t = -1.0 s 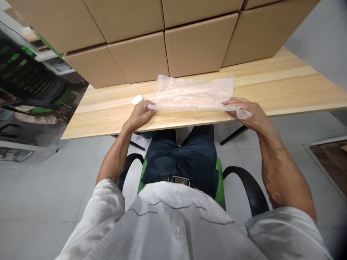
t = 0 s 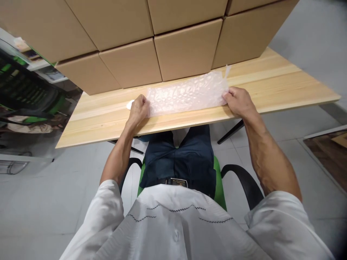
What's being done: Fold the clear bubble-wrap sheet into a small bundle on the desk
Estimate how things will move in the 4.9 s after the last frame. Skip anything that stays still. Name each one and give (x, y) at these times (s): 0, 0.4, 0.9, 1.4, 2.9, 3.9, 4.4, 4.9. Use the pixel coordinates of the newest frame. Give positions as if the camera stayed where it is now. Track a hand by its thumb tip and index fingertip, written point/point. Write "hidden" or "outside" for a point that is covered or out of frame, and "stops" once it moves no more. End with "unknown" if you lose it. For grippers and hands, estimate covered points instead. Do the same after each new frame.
left hand: (148, 103)/(146, 105) (151, 97)/(146, 100) (149, 102)/(148, 100) (161, 97)/(155, 91) (168, 108)/(158, 101) (172, 112)/(169, 102) (170, 114)/(166, 103) (169, 116)/(166, 103)
right hand: (221, 94)/(225, 100) (214, 92)/(216, 93) (217, 92)/(219, 93) (220, 90)/(220, 88) (202, 97)/(206, 88) (198, 109)/(195, 99) (211, 102)/(206, 100) (213, 100)/(210, 100)

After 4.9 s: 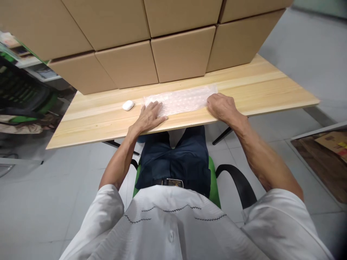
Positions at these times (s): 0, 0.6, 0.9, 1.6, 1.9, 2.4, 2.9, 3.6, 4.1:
clear bubble-wrap sheet: (181, 100) (185, 106) (186, 103) (184, 101) (184, 102) (184, 102) (180, 102) (189, 103) (188, 103)
left hand: (165, 117)/(162, 104) (154, 114)/(159, 114) unknown
right hand: (207, 102)/(205, 102) (215, 107)/(214, 101) (214, 111)/(209, 106) (215, 91)/(217, 98) (213, 92)/(217, 95) (213, 93)/(217, 98) (195, 97)/(196, 91) (179, 111)/(180, 100) (188, 107)/(193, 97)

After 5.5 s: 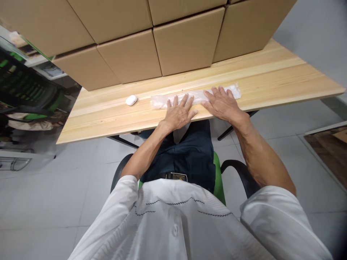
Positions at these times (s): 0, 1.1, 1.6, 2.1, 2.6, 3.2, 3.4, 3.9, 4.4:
clear bubble-wrap sheet: (195, 97) (194, 96) (193, 97) (193, 98) (188, 93) (182, 96) (188, 96) (190, 99) (185, 105)
left hand: (194, 112)/(193, 97) (179, 111)/(178, 98) (175, 110)/(172, 99) (177, 108)/(174, 98) (163, 109)/(167, 108) (158, 116)/(160, 116) (166, 120)/(168, 119) (171, 125)/(177, 121) (177, 133)/(183, 124)
right hand: (202, 102)/(203, 91) (204, 101)/(207, 89) (205, 102)/(209, 90) (200, 101)/(198, 95) (201, 88)/(197, 92) (182, 109)/(172, 92) (175, 115)/(167, 111) (186, 120)/(174, 116) (190, 120)/(181, 120)

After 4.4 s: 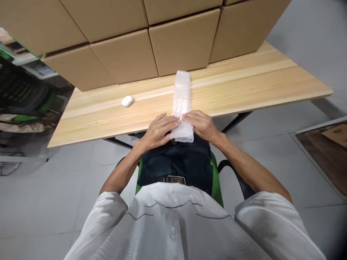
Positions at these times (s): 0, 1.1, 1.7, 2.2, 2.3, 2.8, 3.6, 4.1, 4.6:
clear bubble-wrap sheet: (182, 106) (178, 99) (176, 97) (159, 11) (162, 38) (181, 108) (178, 108) (178, 104) (178, 94)
left hand: (175, 134)/(180, 126) (176, 111)/(172, 99) (177, 111)/(174, 101) outside outside (165, 105)/(162, 93) (175, 129)/(182, 118) (177, 121)/(179, 121) (178, 103)/(169, 116)
right hand: (187, 121)/(179, 121) (181, 111)/(181, 97) (181, 105)/(179, 89) (164, 78)/(168, 83) (163, 82)/(166, 84) (178, 100)/(179, 90) (184, 105)/(177, 106) (185, 122)/(180, 118) (182, 107)/(191, 114)

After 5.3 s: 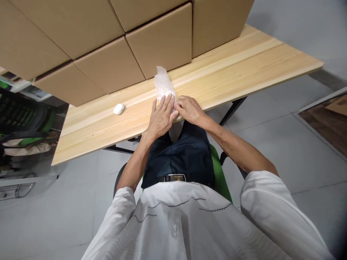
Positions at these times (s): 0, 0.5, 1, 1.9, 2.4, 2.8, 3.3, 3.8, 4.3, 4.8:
clear bubble-wrap sheet: (165, 90) (167, 91) (165, 91) (165, 91) (166, 91) (169, 90) (183, 95) (184, 96) (183, 96) (181, 98)
left hand: (178, 112)/(175, 98) (178, 113)/(175, 100) (183, 119)/(179, 109) (182, 119)/(179, 109) (182, 123)/(179, 109) (176, 120)/(174, 113) (160, 113)/(162, 104) (160, 116)/(165, 108) (171, 113)/(170, 102) (177, 125)/(170, 106)
right hand: (173, 106)/(177, 113) (174, 99)/(171, 95) (165, 107)/(160, 109) (165, 106)/(161, 109) (167, 105)/(160, 103) (164, 96)/(163, 105) (168, 111)/(164, 103) (168, 116)/(167, 104) stops

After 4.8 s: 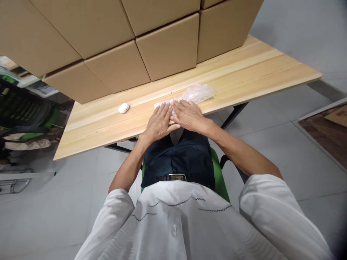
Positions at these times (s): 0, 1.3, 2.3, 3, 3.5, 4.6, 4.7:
clear bubble-wrap sheet: (185, 100) (187, 100) (178, 118) (174, 119) (171, 117) (164, 110) (164, 111)
left hand: (180, 126)/(174, 107) (179, 124)/(174, 108) (165, 111)/(177, 110) (169, 111)/(174, 107) (174, 115)/(175, 107) (168, 106)/(171, 104) (167, 106)/(170, 105)
right hand: (171, 116)/(170, 105) (170, 111)/(168, 104) (191, 140)/(177, 121) (190, 126)/(173, 120) (176, 131)/(166, 125) (165, 114)/(177, 115) (164, 112)/(176, 113)

